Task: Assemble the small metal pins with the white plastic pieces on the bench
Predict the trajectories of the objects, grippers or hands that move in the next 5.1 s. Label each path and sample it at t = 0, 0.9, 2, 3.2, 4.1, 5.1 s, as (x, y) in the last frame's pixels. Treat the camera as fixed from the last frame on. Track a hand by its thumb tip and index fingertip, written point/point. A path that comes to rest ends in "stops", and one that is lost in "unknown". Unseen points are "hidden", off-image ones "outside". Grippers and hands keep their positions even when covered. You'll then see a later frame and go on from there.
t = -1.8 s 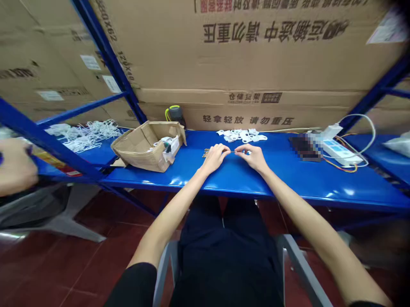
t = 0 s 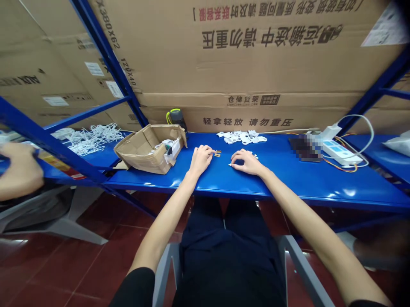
small metal pin with white piece: (217, 152) (225, 161) (228, 157) (229, 156) (229, 156) (230, 164)
left hand: (212, 153)/(216, 154) (223, 161)/(224, 161) (226, 157)/(226, 158) (227, 155)/(227, 157) (227, 155)/(228, 157) (220, 154)/(221, 155)
right hand: (231, 165)/(232, 166) (244, 151)/(245, 154) (232, 155)/(231, 158) (230, 157)/(231, 156) (230, 157)/(229, 157) (232, 163)/(232, 165)

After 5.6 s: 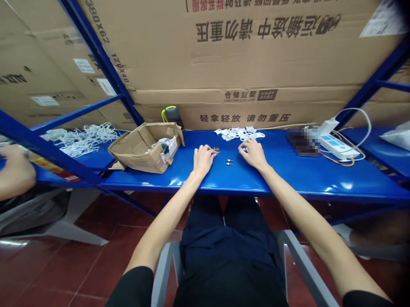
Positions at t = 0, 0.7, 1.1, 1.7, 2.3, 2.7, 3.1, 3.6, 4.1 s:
small metal pin with white piece: (217, 152) (224, 156) (225, 156) (226, 155) stops
left hand: (216, 153)/(217, 154) (221, 156)/(222, 156) (223, 158)/(224, 158) (224, 156)/(224, 156) (223, 155)/(223, 155) (224, 154)/(223, 155) stops
right hand: (240, 148)/(239, 151) (231, 155)/(227, 153) (226, 157)/(227, 158) (231, 151)/(230, 153) (239, 148)/(239, 151) (232, 152)/(230, 152) (229, 153)/(229, 152) stops

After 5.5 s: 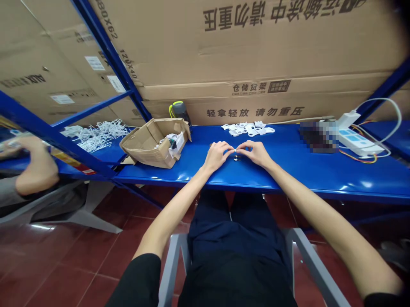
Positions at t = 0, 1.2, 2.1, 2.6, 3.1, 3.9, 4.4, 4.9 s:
small metal pin with white piece: hidden hidden (224, 149) (228, 148) (229, 147) (233, 148) stops
left hand: (234, 151)/(234, 152) (221, 149)/(226, 145) (222, 147)/(223, 148) (226, 147)/(226, 149) (226, 146)/(226, 148) (231, 148)/(230, 149) (231, 147)/(230, 149) (234, 150)/(233, 151)
right hand: (236, 149)/(236, 152) (260, 142)/(256, 145) (254, 150)/(253, 150) (250, 146)/(247, 147) (241, 146)/(238, 144) (236, 148)/(234, 148) stops

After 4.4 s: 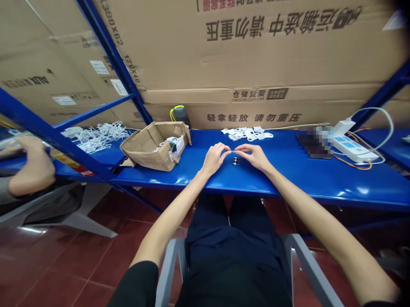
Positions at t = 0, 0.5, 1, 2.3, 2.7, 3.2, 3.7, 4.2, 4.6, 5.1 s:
left hand: (231, 151)/(230, 153) (233, 155)/(232, 155) (234, 155)/(232, 156) (227, 153)/(229, 154) (220, 169)/(226, 166) (228, 175)/(225, 163) unknown
right hand: (235, 152)/(235, 152) (235, 152)/(233, 154) (235, 154)/(234, 155) (240, 150)/(239, 154) (247, 167)/(248, 156) (245, 174)/(249, 161) (244, 174)/(248, 161) (244, 174)/(249, 161) (244, 175)/(248, 161) (238, 171)/(245, 156)

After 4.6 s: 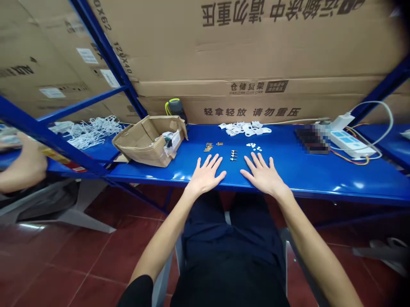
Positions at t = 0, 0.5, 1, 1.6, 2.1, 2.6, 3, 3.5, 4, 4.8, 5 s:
left hand: (226, 172)/(224, 157) (238, 167)/(228, 151) (238, 164)/(229, 150) (233, 157)/(223, 138) (209, 142)/(200, 128) (203, 144)/(203, 138) (220, 149)/(220, 148) (237, 146)/(237, 147) stops
right hand: (241, 170)/(245, 156) (235, 166)/(242, 152) (234, 164)/(240, 150) (231, 164)/(235, 147) (202, 166)/(202, 152) (222, 150)/(215, 139) (259, 137)/(252, 135) (249, 144)/(247, 143) (245, 145)/(243, 146) stops

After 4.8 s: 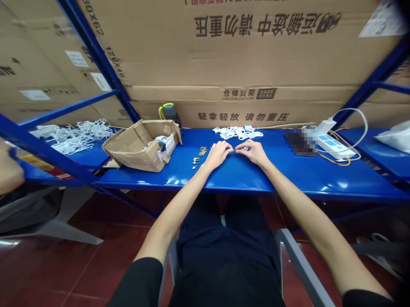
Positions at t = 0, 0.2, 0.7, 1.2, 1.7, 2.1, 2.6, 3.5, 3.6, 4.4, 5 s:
small metal pin with white piece: (234, 150) (234, 149) (235, 150) (235, 150) (235, 146) (234, 150) (229, 161) stops
left hand: (232, 149)/(232, 151) (232, 148)/(232, 151) (233, 148)/(233, 151) (233, 149)/(234, 151) (232, 147)/(232, 148) (231, 150)/(232, 152) (209, 147)/(214, 145) (211, 145)/(211, 147) (211, 145)/(211, 148) stops
right hand: (236, 150)/(235, 149) (236, 149)/(235, 150) (237, 148)/(236, 149) (235, 149)/(233, 147) (237, 147)/(237, 147) (235, 150)/(235, 152) (230, 162)/(231, 162) (243, 149)/(242, 149) (242, 148)/(242, 150) (231, 160)/(231, 162) (232, 160)/(230, 162)

